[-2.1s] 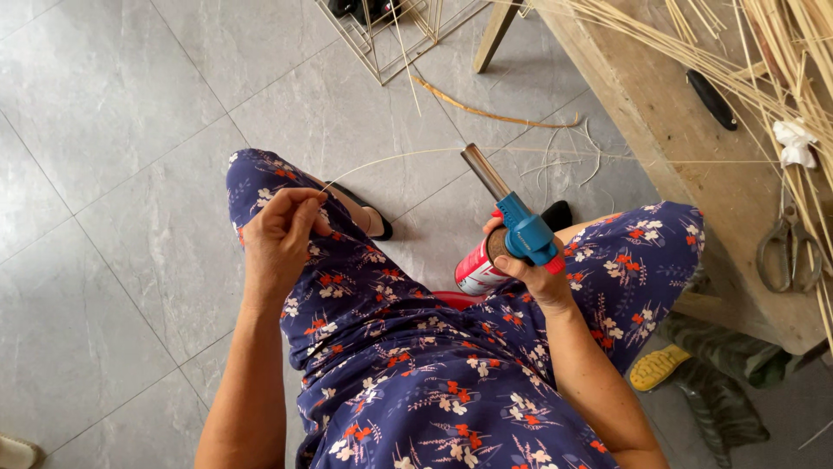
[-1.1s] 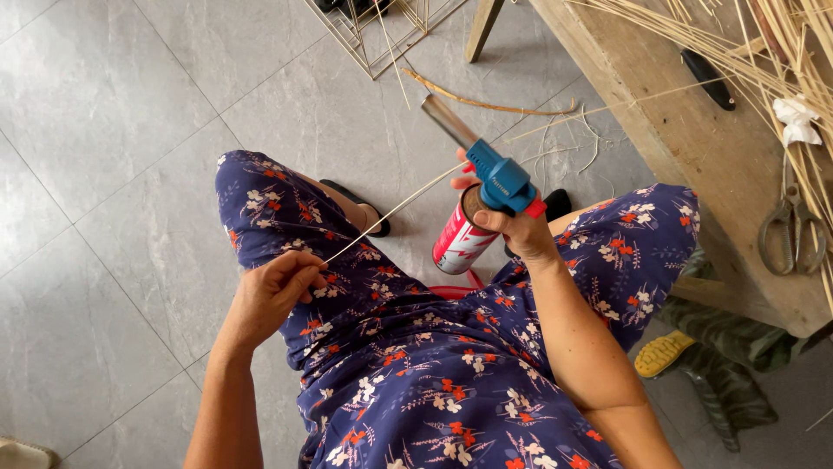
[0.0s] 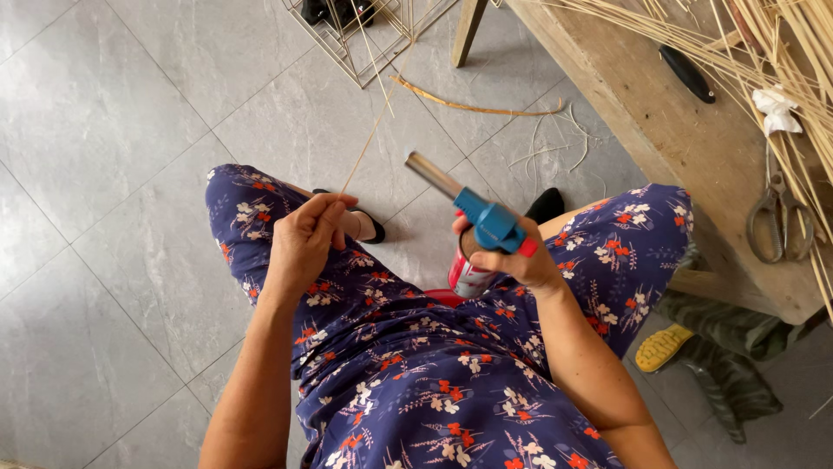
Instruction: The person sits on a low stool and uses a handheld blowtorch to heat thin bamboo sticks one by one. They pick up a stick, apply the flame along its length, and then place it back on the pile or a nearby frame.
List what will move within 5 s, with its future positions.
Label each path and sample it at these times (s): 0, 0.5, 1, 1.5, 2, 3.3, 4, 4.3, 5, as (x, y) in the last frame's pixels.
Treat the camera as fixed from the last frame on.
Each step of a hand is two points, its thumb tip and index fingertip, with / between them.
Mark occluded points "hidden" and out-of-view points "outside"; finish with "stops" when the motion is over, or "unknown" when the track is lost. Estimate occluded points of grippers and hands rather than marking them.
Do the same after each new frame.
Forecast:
blue blowtorch with red gas can: (482, 237) (505, 220) (506, 222) (528, 199) (528, 200) (494, 207) (526, 203) (543, 197) (528, 205)
thin bamboo stick: (374, 133) (391, 155) (406, 152) (405, 160) (400, 177) (399, 229) (362, 203) stops
left hand: (340, 203)/(353, 202) (338, 220)/(352, 219) (330, 236)/(345, 235) (326, 243)/(340, 241) (325, 251)/(338, 248) (403, 238)/(409, 223) (354, 212)/(366, 212) stops
right hand: (476, 258)/(465, 220) (500, 231)/(493, 196) (502, 235)/(493, 200) (522, 206)/(520, 170) (523, 208)/(524, 163) (492, 224)/(478, 166) (522, 214)/(523, 166) (536, 201)/(541, 151) (524, 215)/(523, 172)

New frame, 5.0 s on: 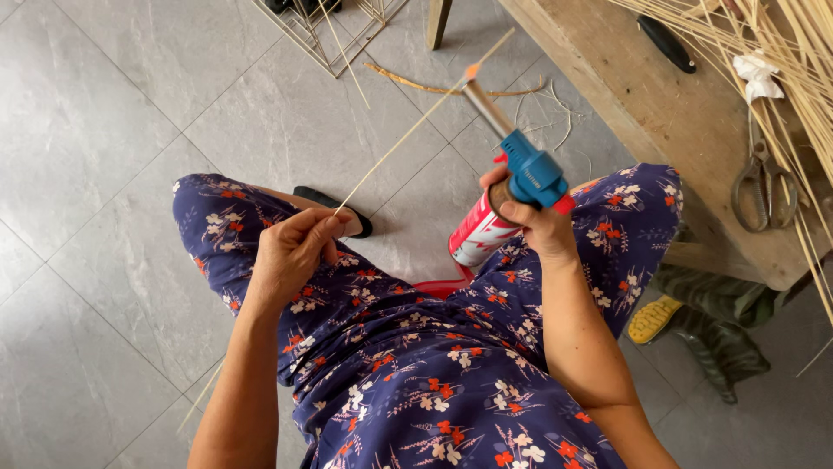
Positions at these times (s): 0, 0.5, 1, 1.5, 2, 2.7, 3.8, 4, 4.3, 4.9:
blue blowtorch with red gas can: (510, 197) (504, 200) (474, 224) (506, 195) (483, 213) (494, 201) (495, 202) (492, 206) (482, 216) (464, 210)
thin bamboo stick: (341, 207) (337, 203) (337, 196) (335, 197) (335, 197) (331, 189) (172, 147) (128, 135) (309, 129) (322, 149)
left hand: (336, 217)/(348, 216) (332, 210)/(346, 209) (334, 202)/(348, 198) (335, 201)/(345, 195) (335, 201)/(342, 193) (327, 198)/(339, 194) (38, 113)/(31, 102) (136, 116)/(134, 112) (284, 139)/(287, 133) (274, 176)/(278, 169)
right hand: (506, 207)/(503, 163) (499, 209)/(493, 166) (473, 241)/(459, 210) (500, 205)/(497, 155) (479, 223)/(470, 186) (489, 210)/(486, 163) (489, 210)/(485, 169) (485, 216)/(479, 177) (476, 229)/(466, 198) (455, 222)/(446, 192)

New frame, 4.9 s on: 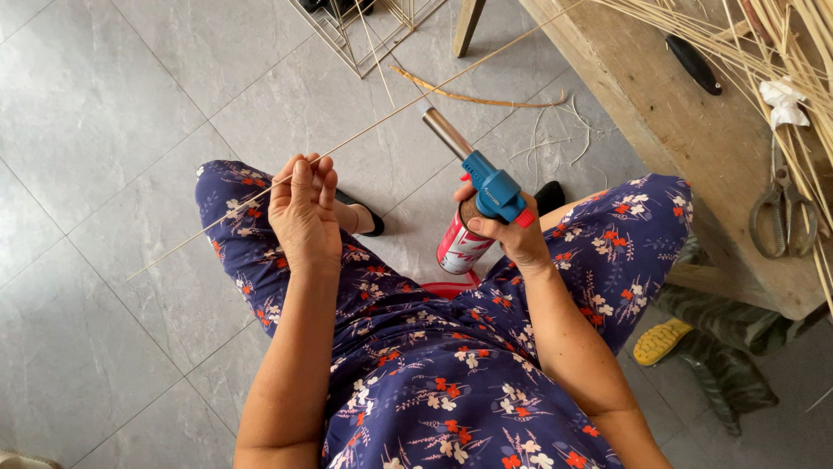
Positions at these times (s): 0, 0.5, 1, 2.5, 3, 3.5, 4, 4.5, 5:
blue blowtorch with red gas can: (482, 212) (481, 215) (514, 194) (581, 177) (564, 185) (483, 227) (498, 216) (496, 217) (482, 218)
thin bamboo stick: (345, 142) (342, 146) (329, 148) (344, 160) (336, 167) (327, 166) (320, 167) (221, 88) (305, 33)
left hand: (297, 166)/(301, 159) (285, 174)/(289, 169) (256, 188)/(261, 183) (244, 201)/(249, 196) (245, 201)/(251, 197) (244, 203)/(248, 199) (230, 195)/(236, 189) (222, 82)/(234, 73) (285, 11)/(301, 3)
right hand: (472, 224)/(465, 193) (474, 226)/(466, 197) (505, 200)/(504, 169) (577, 173)/(595, 138) (559, 183)/(577, 142) (475, 239)/(466, 213) (490, 222)/(489, 192) (492, 230)/(490, 174) (479, 233)/(471, 187)

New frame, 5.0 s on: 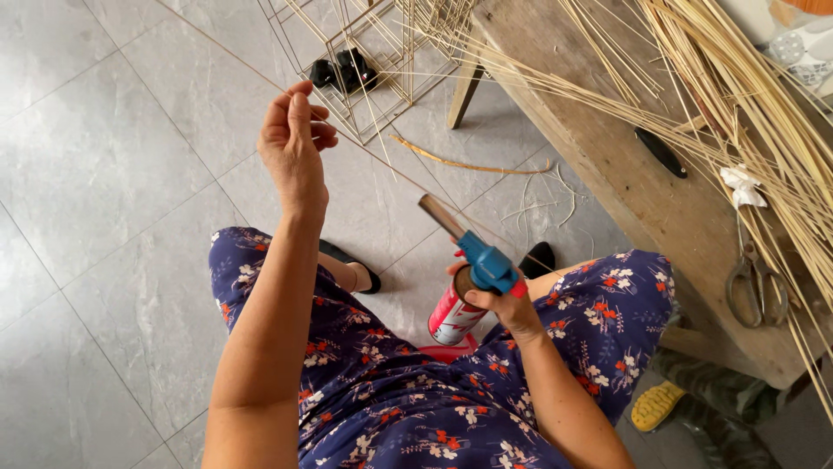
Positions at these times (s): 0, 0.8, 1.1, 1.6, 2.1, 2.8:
blue blowtorch with red gas can: (472, 283) (482, 257) (490, 252) (494, 245) (487, 242) (503, 237)
thin bamboo stick: (312, 113) (394, 102) (531, 106) (267, 339) (323, 247) (332, 26)
left hand: (296, 96)/(310, 88) (381, 93)/(387, 77) (454, 210)/(464, 188) (471, 231)/(489, 224) (466, 232)/(479, 226) (333, 21)/(336, 33)
right hand: (469, 297)/(463, 251) (479, 264)/(470, 225) (489, 257)/(475, 225) (492, 245)/(490, 213) (485, 242)/(485, 208) (498, 241)/(499, 197)

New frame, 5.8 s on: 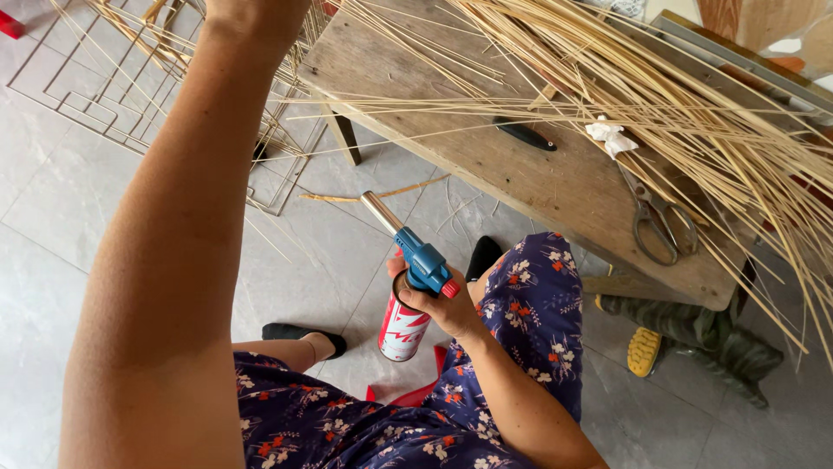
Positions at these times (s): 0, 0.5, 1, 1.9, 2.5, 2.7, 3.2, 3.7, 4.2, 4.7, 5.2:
blue blowtorch with red gas can: (416, 283) (416, 289) (420, 295) (397, 323) (385, 354) (389, 342) (390, 339) (387, 345) (385, 346) (388, 329) (392, 307)
thin bamboo stick: hidden hidden outside (250, 299) (262, 310) (263, 309) (268, 318) (256, 322) (260, 325) (268, 323) (267, 327)
right hand: (403, 291)/(399, 259) (401, 293)/(396, 269) (408, 300)/(403, 265) (395, 341)/(377, 295) (385, 375)/(363, 330) (390, 361)/(369, 314) (389, 359)/(368, 303) (385, 364)/(362, 315) (385, 363)/(362, 312) (385, 346)/(365, 293) (384, 320)/(367, 263)

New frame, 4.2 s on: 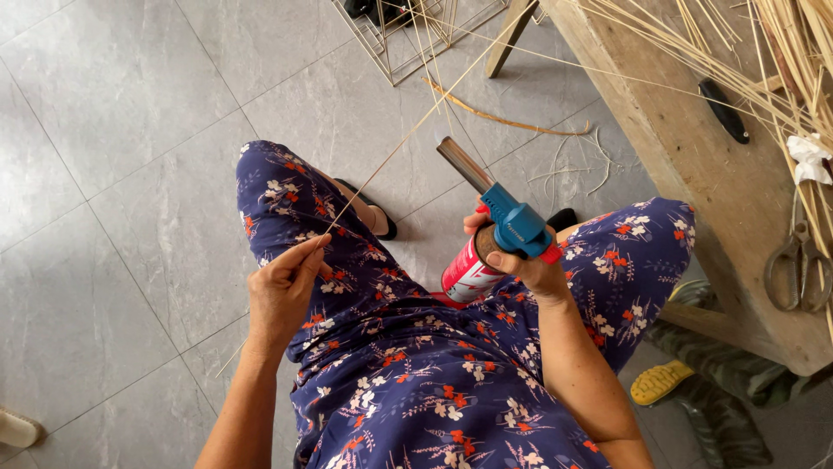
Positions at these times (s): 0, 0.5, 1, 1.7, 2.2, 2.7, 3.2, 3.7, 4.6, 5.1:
blue blowtorch with red gas can: (496, 242) (510, 229) (525, 211) (472, 196) (503, 221) (511, 229) (524, 220) (541, 200) (497, 225) (518, 220)
thin bamboo stick: (384, 164) (389, 168) (382, 172) (414, 210) (406, 173) (394, 168) (378, 183) (367, 212) (383, 197) (362, 194)
left hand: (319, 251)/(325, 235) (308, 265)/(314, 247) (296, 283)/(300, 264) (315, 311)/(321, 283) (371, 211)/(376, 199) (351, 209)/(355, 194) (330, 231)/(334, 214) (302, 270)/(307, 251) (370, 214)/(379, 202) (348, 211)/(355, 197)
right hand: (492, 256)/(487, 203) (503, 240)/(501, 187) (518, 216)/(519, 162) (464, 207)/(451, 148) (494, 233)/(490, 179) (508, 239)/(499, 193) (519, 226)/(514, 179) (538, 198)/(536, 152) (489, 237)/(482, 189) (512, 229)/(504, 193)

